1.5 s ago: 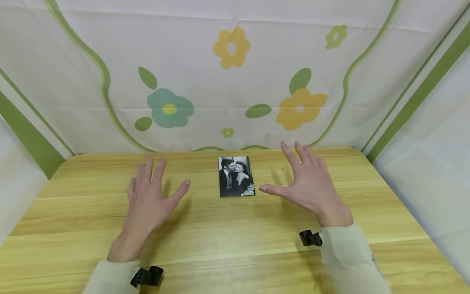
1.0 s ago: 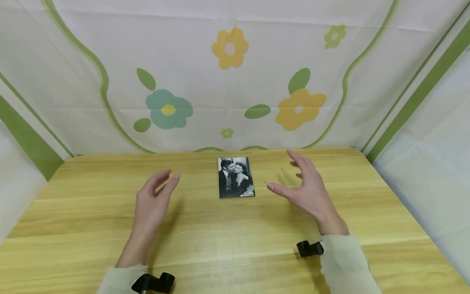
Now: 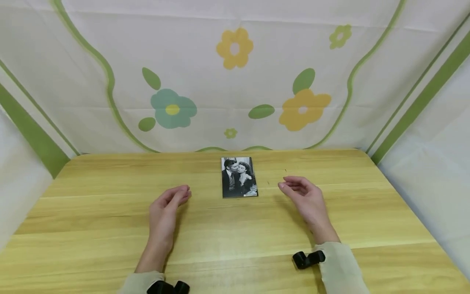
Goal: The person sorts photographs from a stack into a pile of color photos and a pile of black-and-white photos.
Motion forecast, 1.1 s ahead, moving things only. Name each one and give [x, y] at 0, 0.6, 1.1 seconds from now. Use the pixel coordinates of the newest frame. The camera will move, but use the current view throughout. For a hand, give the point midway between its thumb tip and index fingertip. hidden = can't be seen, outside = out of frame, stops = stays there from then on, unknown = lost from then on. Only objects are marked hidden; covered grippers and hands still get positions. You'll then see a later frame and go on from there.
left hand: [186, 188] [218, 191] [224, 193]
right hand: [283, 182] [260, 189] [253, 190]

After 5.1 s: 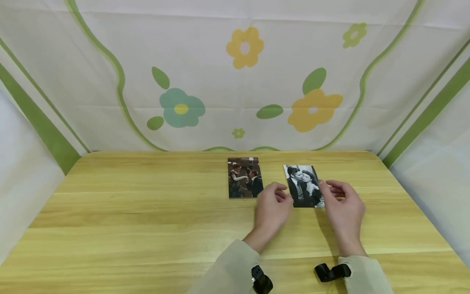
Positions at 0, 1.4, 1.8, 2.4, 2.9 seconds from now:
left hand: [290, 193] [233, 191] stops
right hand: [325, 182] [266, 185] [265, 187] [264, 188] [260, 188]

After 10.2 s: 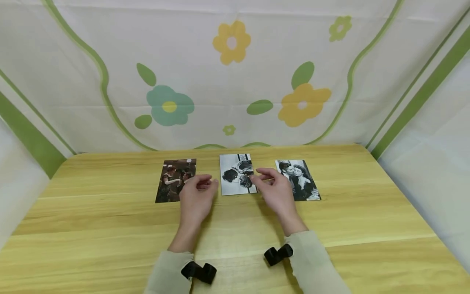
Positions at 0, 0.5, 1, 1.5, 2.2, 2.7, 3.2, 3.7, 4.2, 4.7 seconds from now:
light black-and-white photo of two heads close together: [238, 174] [238, 174] [238, 174] [238, 174] [238, 173] [237, 172] [236, 170] [241, 169] [281, 166] [302, 175]
left hand: [213, 181] [223, 185] [225, 186] [226, 187] [225, 184] [223, 182] [222, 181] [228, 181] [269, 176] [290, 183]
right hand: [253, 175] [254, 178] [250, 181] [251, 180] [251, 179] [250, 179] [250, 175] [258, 170] [299, 166] [319, 174]

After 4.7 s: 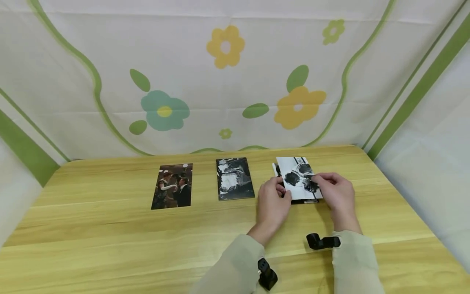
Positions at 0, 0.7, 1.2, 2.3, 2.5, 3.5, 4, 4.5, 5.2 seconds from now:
left hand: [288, 186] [286, 192] [286, 195] [240, 178] [223, 182] [222, 190] stops
right hand: [316, 176] [312, 182] [314, 183] [265, 171] [255, 177] [249, 185] stops

